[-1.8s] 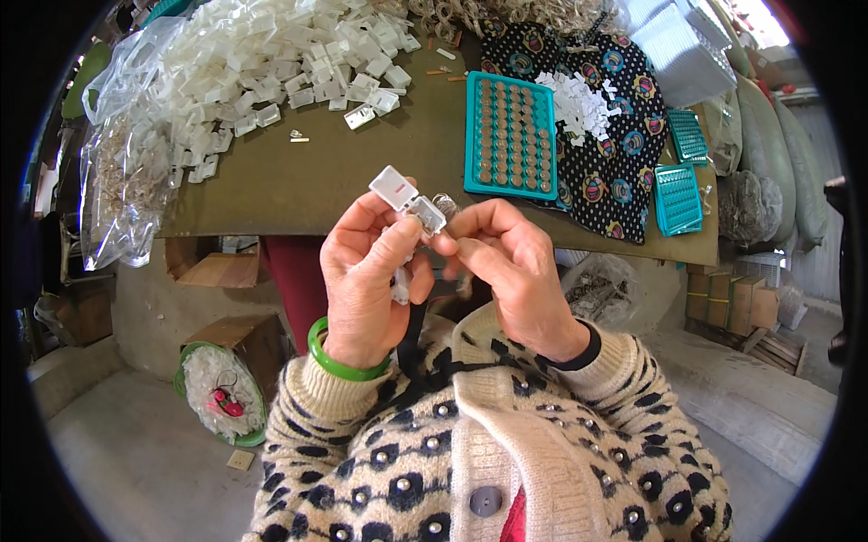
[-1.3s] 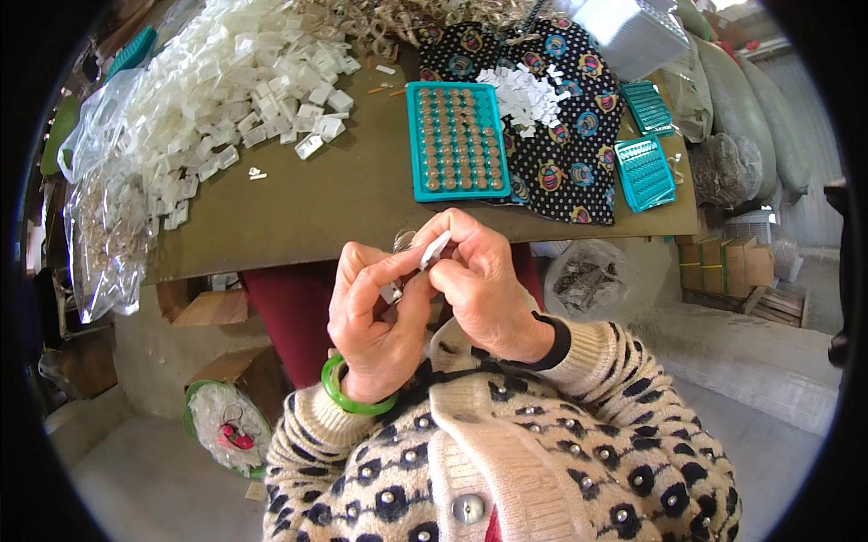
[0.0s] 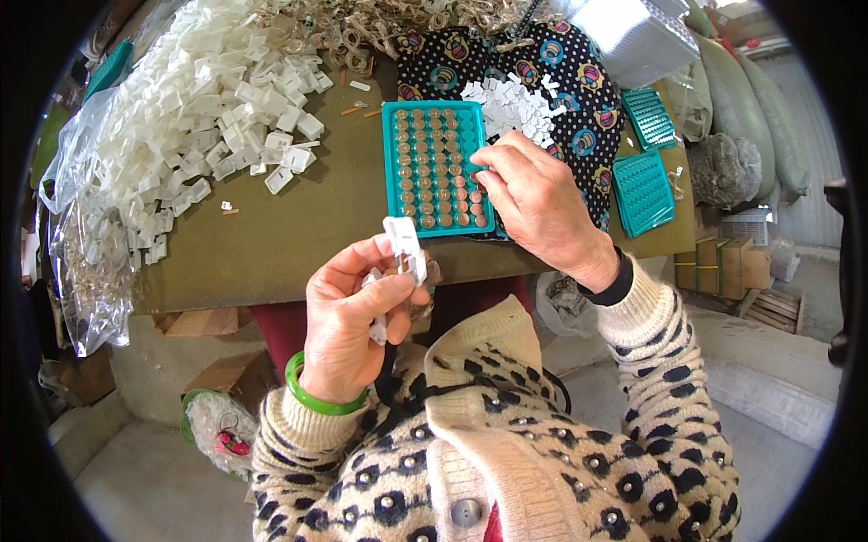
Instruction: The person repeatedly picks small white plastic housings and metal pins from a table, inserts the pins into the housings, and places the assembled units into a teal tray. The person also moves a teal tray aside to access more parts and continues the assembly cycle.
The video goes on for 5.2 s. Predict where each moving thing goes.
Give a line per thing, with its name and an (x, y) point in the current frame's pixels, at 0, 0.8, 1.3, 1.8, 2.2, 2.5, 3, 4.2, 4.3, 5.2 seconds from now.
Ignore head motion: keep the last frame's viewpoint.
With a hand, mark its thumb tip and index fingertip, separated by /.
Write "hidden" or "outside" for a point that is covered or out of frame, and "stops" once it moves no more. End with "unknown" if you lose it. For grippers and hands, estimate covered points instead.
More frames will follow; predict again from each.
white hinged plastic housing with wire: (406, 249) (412, 224) (409, 219) (419, 226) (422, 233) (410, 243) (418, 232) (408, 270) (413, 277) (414, 293)
button cell battery: hidden (455, 169) (453, 170) (424, 233) (418, 256) (416, 254) (421, 246) hidden hidden hidden
left hand: (403, 278)/(401, 241) (412, 259)/(402, 220) (411, 253)/(401, 217) (422, 261)/(411, 224) (425, 270)/(413, 239) (410, 262)/(410, 240) (397, 255)/(412, 222) (395, 298)/(398, 266) (398, 309)/(398, 276) (400, 304)/(402, 281)
right hand: (483, 176)/(483, 167) (476, 177)/(470, 168) (472, 173)/(473, 167) (456, 257)/(438, 228) (455, 263)/(445, 251) (495, 191)/(485, 176) (488, 191)/(491, 184) (420, 289)/(429, 274) (419, 294)/(431, 267) (427, 264)/(422, 261)

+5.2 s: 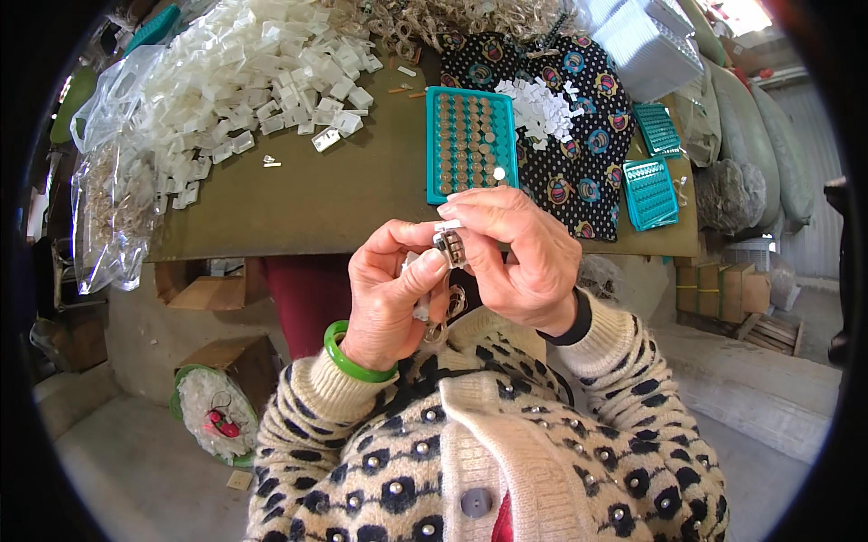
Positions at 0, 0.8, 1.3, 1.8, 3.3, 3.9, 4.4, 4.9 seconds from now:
white hinged plastic housing with wire: (449, 243) (440, 258) (437, 243) (445, 241) (458, 261) (104, 239) hidden hidden
left hand: (434, 253)/(437, 234) (420, 240)/(432, 252) (417, 242)/(419, 233) (423, 236)/(434, 226) (446, 245)/(456, 243) (117, 205)/(114, 205) (135, 176)/(129, 168) (332, 124)/(343, 109)
right hand: (462, 218)/(462, 208) (428, 261)/(436, 238) (490, 228)/(488, 198) (540, 156)/(543, 155) (470, 254)/(469, 256) (497, 268)/(500, 266) (464, 282)/(467, 278) (439, 293)/(442, 288)

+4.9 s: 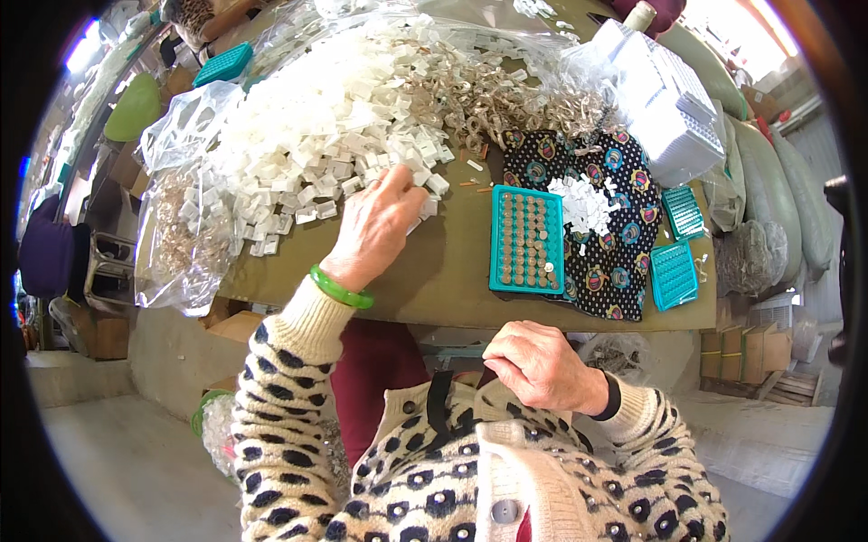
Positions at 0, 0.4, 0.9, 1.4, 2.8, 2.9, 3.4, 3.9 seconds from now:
white hinged plastic housing: hidden hidden (385, 193) (386, 205) (423, 270) (418, 277) (456, 319) (433, 300)
coiled wire with small circuit board: hidden hidden hidden (519, 116) (491, 321) (494, 325) (482, 305) (488, 304)
left hand: (409, 207)/(421, 195) (398, 198)/(396, 193) (385, 207)/(383, 188) (393, 215)/(390, 194) (452, 281)/(435, 270) (449, 284)/(431, 271) (472, 313)/(456, 301) (462, 305)/(443, 293)
right hand: (492, 362)/(496, 358) (498, 352)/(504, 345) (510, 149)/(522, 154) (518, 105)/(526, 123) (501, 344)/(517, 335) (510, 325)/(519, 303) (494, 309)/(496, 298) (495, 311)/(501, 302)

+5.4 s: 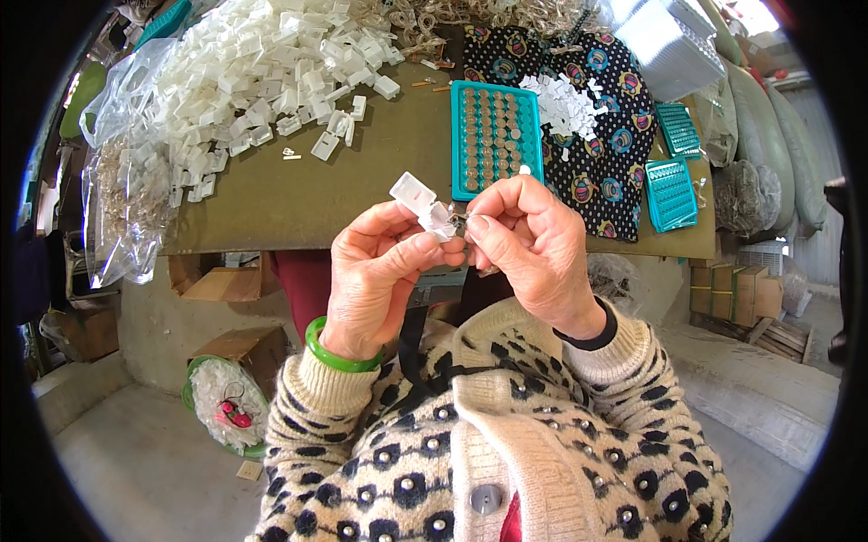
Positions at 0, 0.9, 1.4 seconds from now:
coiled wire with small circuit board: (461, 224) (447, 219) (442, 220)
right hand: (474, 222)/(476, 218) (470, 236)/(462, 230) (467, 231)/(465, 232)

